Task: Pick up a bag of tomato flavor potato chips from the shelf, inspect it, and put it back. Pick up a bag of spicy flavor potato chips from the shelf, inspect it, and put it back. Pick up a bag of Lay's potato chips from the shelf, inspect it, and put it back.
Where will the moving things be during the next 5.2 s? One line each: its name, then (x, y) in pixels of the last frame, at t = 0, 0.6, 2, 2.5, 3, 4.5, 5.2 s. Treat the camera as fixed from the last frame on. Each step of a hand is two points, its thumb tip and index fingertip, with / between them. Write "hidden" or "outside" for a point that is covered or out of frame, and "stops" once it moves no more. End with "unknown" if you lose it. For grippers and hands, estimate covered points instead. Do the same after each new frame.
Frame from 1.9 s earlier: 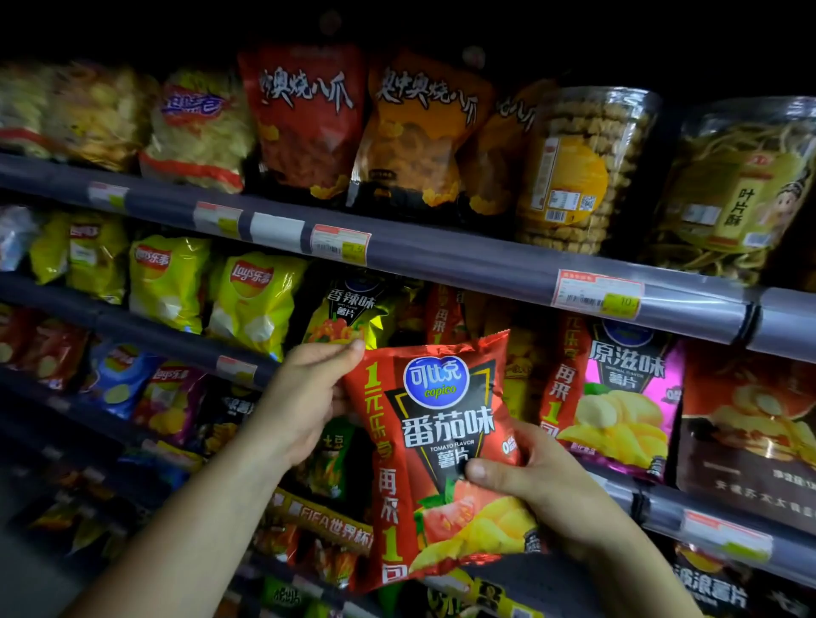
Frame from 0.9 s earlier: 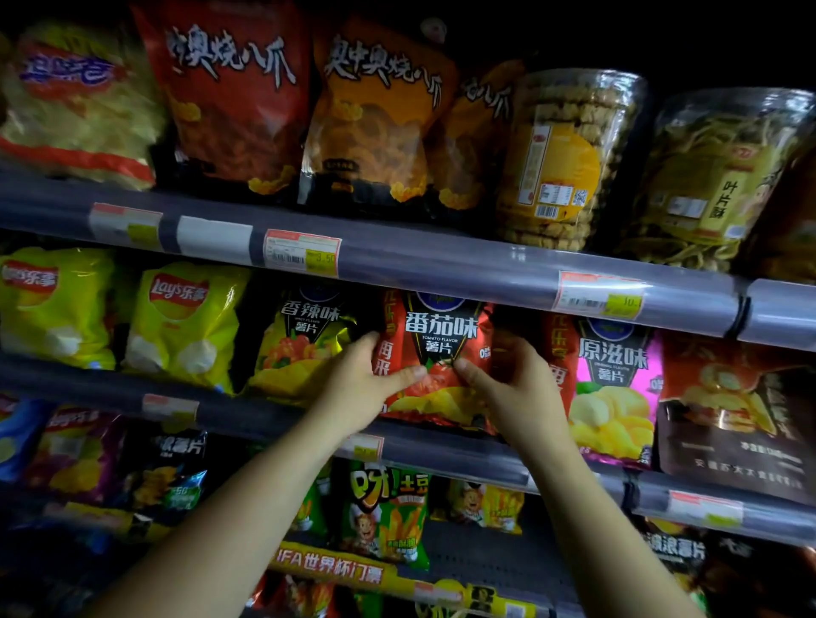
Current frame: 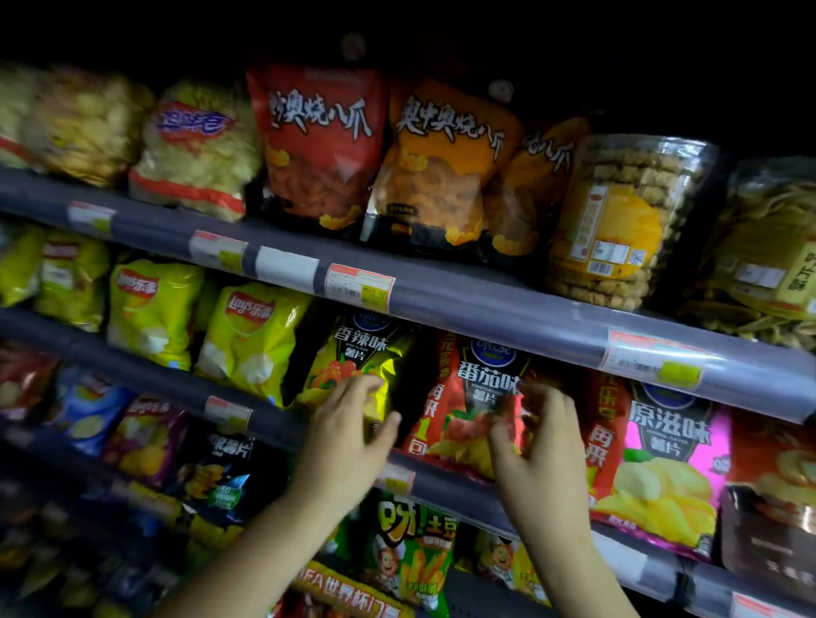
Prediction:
yellow spicy flavor chip bag: (354, 363) (355, 364) (307, 421) (322, 441) (353, 377) (371, 374) (371, 374)
bright yellow Lay's bag with black top: (251, 338) (251, 338) (251, 338) (251, 338) (251, 338) (225, 336) (143, 384)
left hand: (400, 414)/(388, 379) (345, 355)/(333, 353) (286, 346)/(290, 336) (276, 319)/(283, 345) (326, 382)/(318, 349) (191, 326)/(215, 317) (137, 326)/(163, 314)
right hand: (496, 423)/(514, 389) (364, 363)/(390, 370) (311, 396)/(327, 381) (310, 414)/(336, 408) (355, 396)/(395, 376) (212, 335)/(234, 345) (124, 407)/(185, 382)

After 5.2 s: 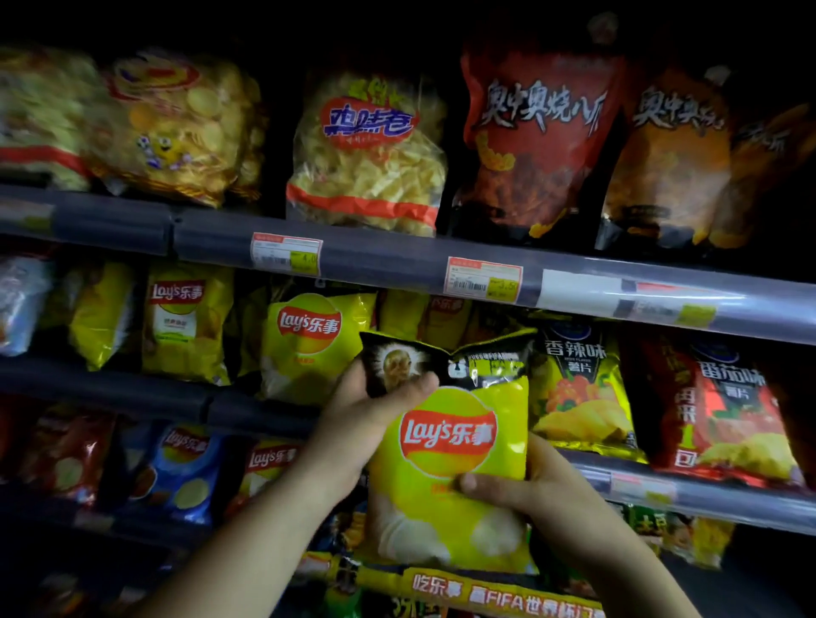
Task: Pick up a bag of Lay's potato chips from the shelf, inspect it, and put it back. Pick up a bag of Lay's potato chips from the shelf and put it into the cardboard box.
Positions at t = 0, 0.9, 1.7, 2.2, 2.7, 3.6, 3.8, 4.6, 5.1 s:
bright yellow Lay's bag with black top: (449, 452) (496, 437) (464, 361) stops
bright yellow Lay's bag with black top: (315, 344) (315, 344) (315, 344) (318, 347) (316, 369) (302, 458) (315, 474) (320, 347) (315, 346)
left hand: (438, 386)/(421, 362) (413, 349)/(437, 379) (443, 380)/(420, 355) (294, 347)/(259, 330) (296, 368)/(299, 357) (266, 335)/(277, 348) (244, 330)/(278, 344) (293, 352)/(284, 345) (304, 366)/(287, 359)
right hand: (464, 487)/(458, 437) (495, 433)/(495, 410) (483, 380)/(498, 357) (320, 365)/(350, 353) (314, 367)/(334, 361) (339, 377)/(349, 377) (350, 380)/(347, 385) (317, 374)/(348, 364) (321, 371)/(369, 369)

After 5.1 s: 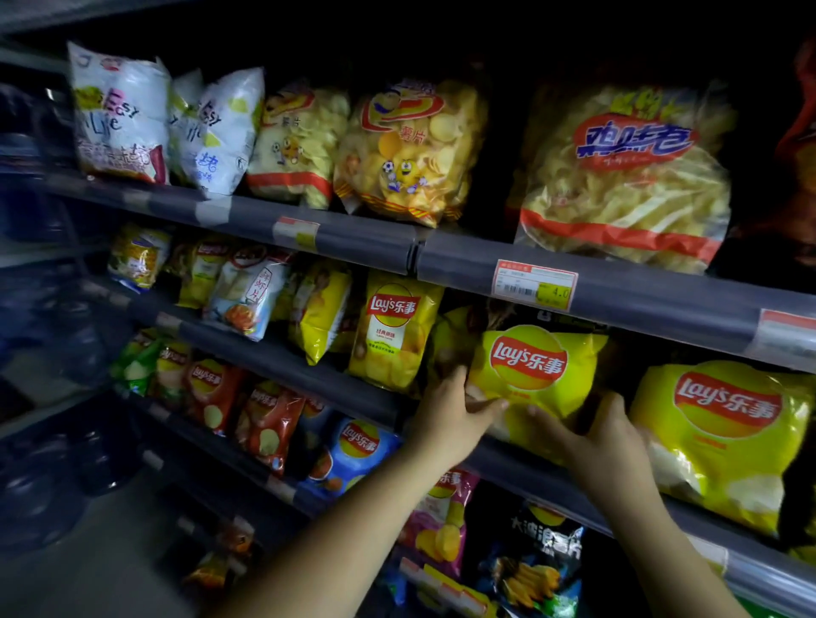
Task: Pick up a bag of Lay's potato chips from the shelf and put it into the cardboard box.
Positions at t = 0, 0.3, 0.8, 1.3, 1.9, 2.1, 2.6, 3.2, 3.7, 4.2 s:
yellow Lay's classic chip bag: (394, 331) (394, 331) (395, 336) (454, 437) (586, 511) (621, 522) (588, 533) (408, 343) (414, 332) (413, 329)
left hand: (508, 399)/(484, 386) (396, 342)/(382, 323) (386, 327)/(369, 325) (426, 451)/(430, 420) (558, 387)/(555, 378) (568, 384)/(587, 392) (519, 376)/(542, 393) (396, 370)/(390, 354) (403, 358)/(387, 343) (380, 379)/(355, 357)
right hand: (531, 410)/(581, 417) (480, 403)/(492, 393) (386, 329)/(411, 335) (472, 449)/(453, 427) (631, 432)/(591, 422) (674, 429)/(643, 439) (596, 578)/(575, 499) (401, 364)/(422, 362) (402, 367)/(431, 364) (411, 411)/(427, 373)

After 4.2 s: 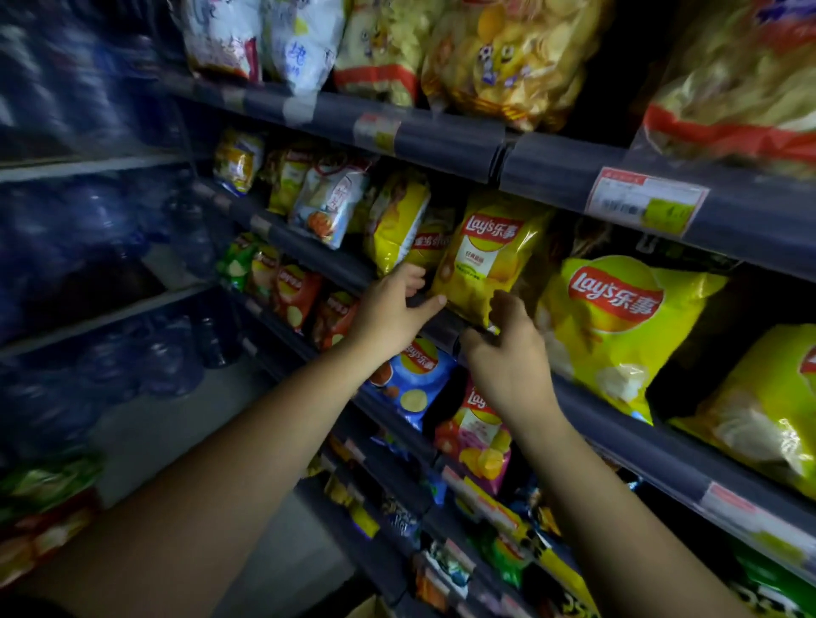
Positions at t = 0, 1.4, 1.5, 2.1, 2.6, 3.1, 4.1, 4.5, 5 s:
yellow Lay's classic chip bag: (396, 220) (376, 224) (363, 226) (363, 308) (371, 318) (327, 256) (307, 502) outside outside
left hand: (444, 297)/(422, 273) (387, 168)/(400, 162) (373, 176)/(382, 163) (351, 246)/(367, 241) (366, 265)/(387, 263) (326, 202)/(341, 202) (343, 491)/(359, 492) outside outside
right hand: (470, 331)/(494, 297) (393, 179)/(416, 177) (391, 182)/(409, 179) (387, 251)/(399, 246) (399, 277)/(411, 277) (348, 219)/(368, 215) (306, 510)/(349, 536) outside outside

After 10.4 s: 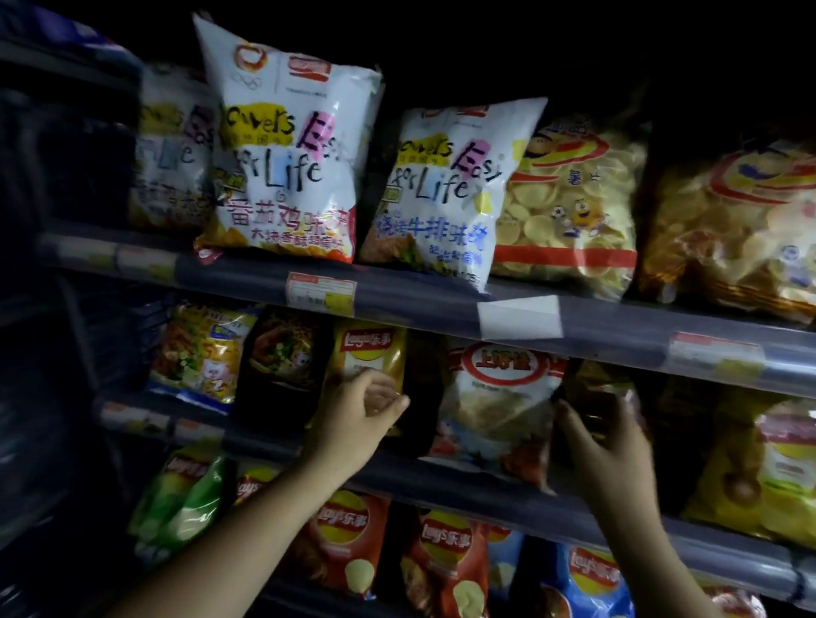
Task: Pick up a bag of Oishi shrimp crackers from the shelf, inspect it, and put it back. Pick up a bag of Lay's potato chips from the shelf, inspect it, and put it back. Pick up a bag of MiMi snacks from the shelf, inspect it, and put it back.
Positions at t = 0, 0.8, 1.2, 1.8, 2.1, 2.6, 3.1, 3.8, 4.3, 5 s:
yellow Lay's classic chip bag: (363, 367) (305, 379) (277, 401) (279, 463) (308, 440) (329, 373) (326, 366) stops
blue and yellow MiMi snack bag: (201, 353) (201, 353) (201, 353) (201, 353) (201, 353) (201, 353) (211, 349) (214, 413) (254, 421) (228, 356)
left hand: (407, 399)/(398, 386) (282, 400)/(300, 382) (231, 416)/(277, 392) (249, 356)/(274, 367) (241, 340)/(279, 376) (317, 382)/(309, 353) (185, 329)/(166, 307) (119, 402)/(181, 380) (192, 324)/(196, 346) (197, 344)/(204, 325)
right hand: (556, 406)/(564, 397) (317, 396)/(327, 395) (297, 409)/(311, 402) (305, 465)/(311, 453) (321, 442)/(333, 434) (335, 374)/(355, 370) (235, 356)/(248, 342) (187, 404)/(214, 390) (208, 418)/(255, 399) (204, 347)/(243, 340)

